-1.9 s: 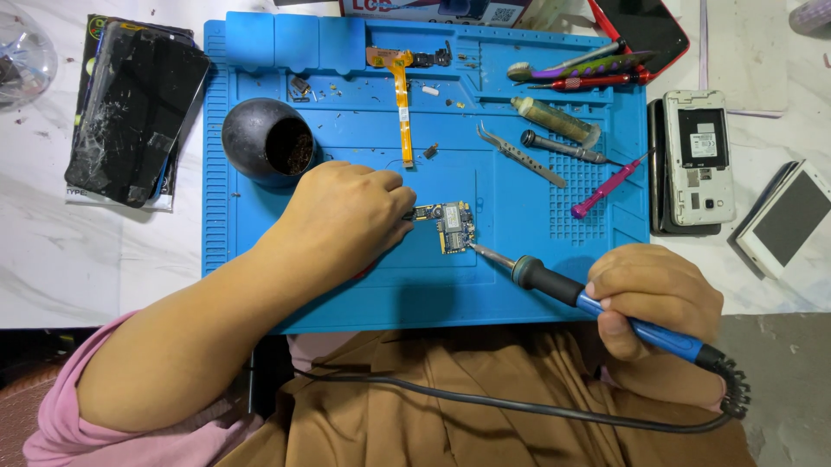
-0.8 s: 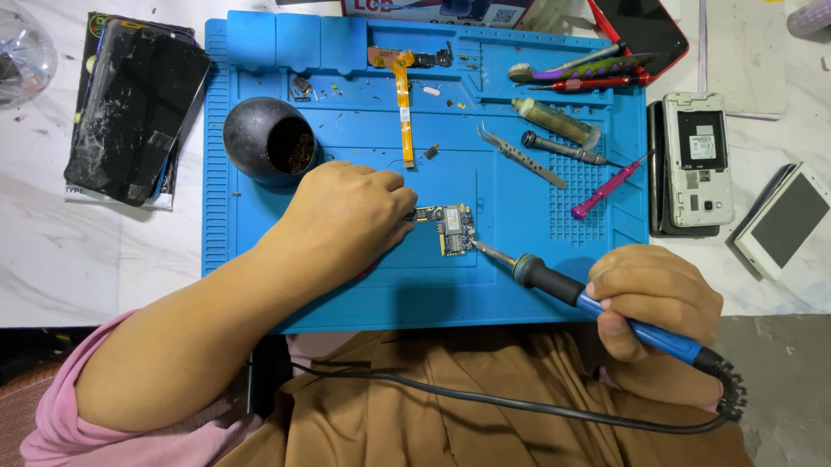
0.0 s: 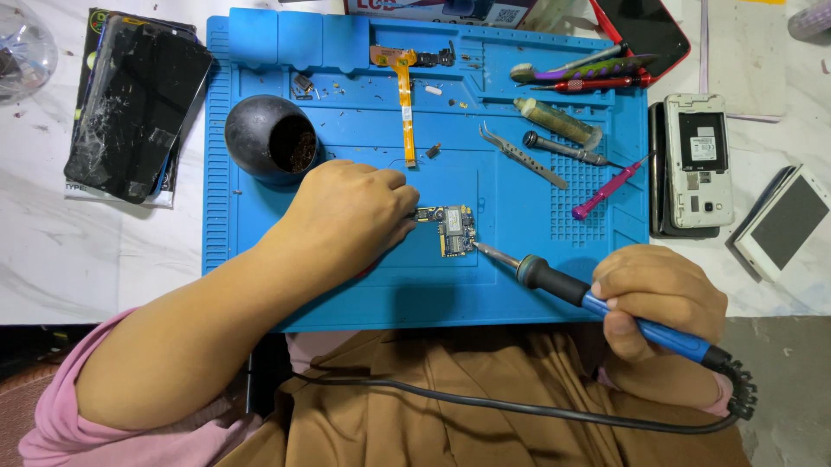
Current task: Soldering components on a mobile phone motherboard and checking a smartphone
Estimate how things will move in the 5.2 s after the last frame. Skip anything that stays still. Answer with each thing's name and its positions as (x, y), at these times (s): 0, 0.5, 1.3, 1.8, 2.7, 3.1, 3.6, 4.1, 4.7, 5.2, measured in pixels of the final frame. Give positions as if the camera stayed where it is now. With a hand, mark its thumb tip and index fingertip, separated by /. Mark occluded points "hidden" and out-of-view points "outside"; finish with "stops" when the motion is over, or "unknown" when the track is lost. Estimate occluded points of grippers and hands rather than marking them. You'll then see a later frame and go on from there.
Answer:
blue soldering iron: (588, 297) (586, 299) (587, 297) (588, 297) (587, 300) (587, 299) (607, 292) (603, 320) (695, 342) (682, 335)
phone motherboard: (451, 227) (451, 227) (451, 227) (451, 227) (451, 227) (451, 227) (450, 226) (462, 228) (499, 183) (507, 180)
left hand: (412, 212)/(386, 218) (411, 214)/(386, 217) (411, 213)/(387, 216) (410, 210)/(385, 218) (412, 214)/(387, 217) (410, 212)/(386, 217) (413, 224)/(390, 213) (419, 232)/(407, 216) (451, 202)/(454, 185) (469, 217)/(456, 214)
right hand: (613, 310)/(611, 308) (610, 312)/(606, 308) (615, 309)/(612, 307) (616, 309)/(614, 305) (613, 313)/(608, 309) (611, 311)/(605, 309) (645, 305)/(637, 300) (633, 365)/(634, 339) (716, 409)/(723, 363) (713, 388)/(705, 357)

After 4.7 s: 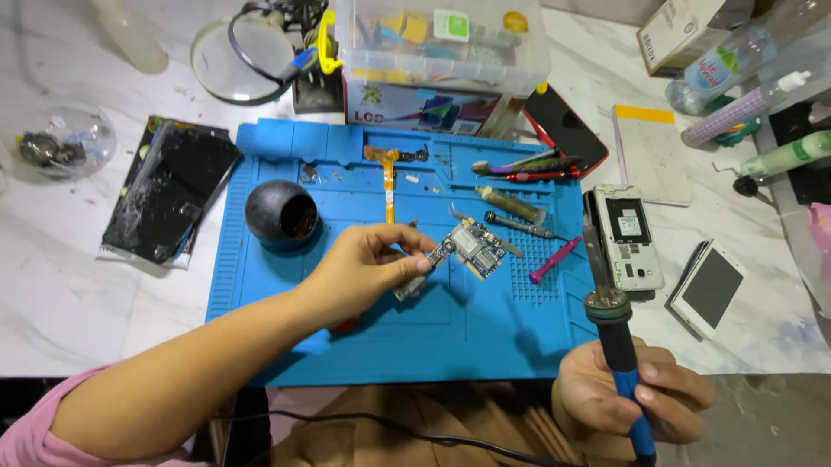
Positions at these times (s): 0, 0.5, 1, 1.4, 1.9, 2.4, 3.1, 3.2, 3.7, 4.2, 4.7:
blue soldering iron: (622, 367) (618, 368) (591, 363) stops
left hand: (429, 263)/(432, 250) (443, 273)/(433, 271) (440, 267)/(431, 264) (440, 271)/(432, 268) (440, 273)/(434, 265) (439, 270)/(433, 261) stops
right hand: (639, 419)/(648, 386) (642, 407)/(640, 387) (621, 401)/(617, 383) (614, 403)/(609, 383) (613, 399)/(610, 379) (614, 398)/(611, 376) (620, 398)/(614, 376) (619, 397)/(613, 375) (618, 397)/(615, 376) (613, 393)/(607, 376) (617, 392)/(609, 377)

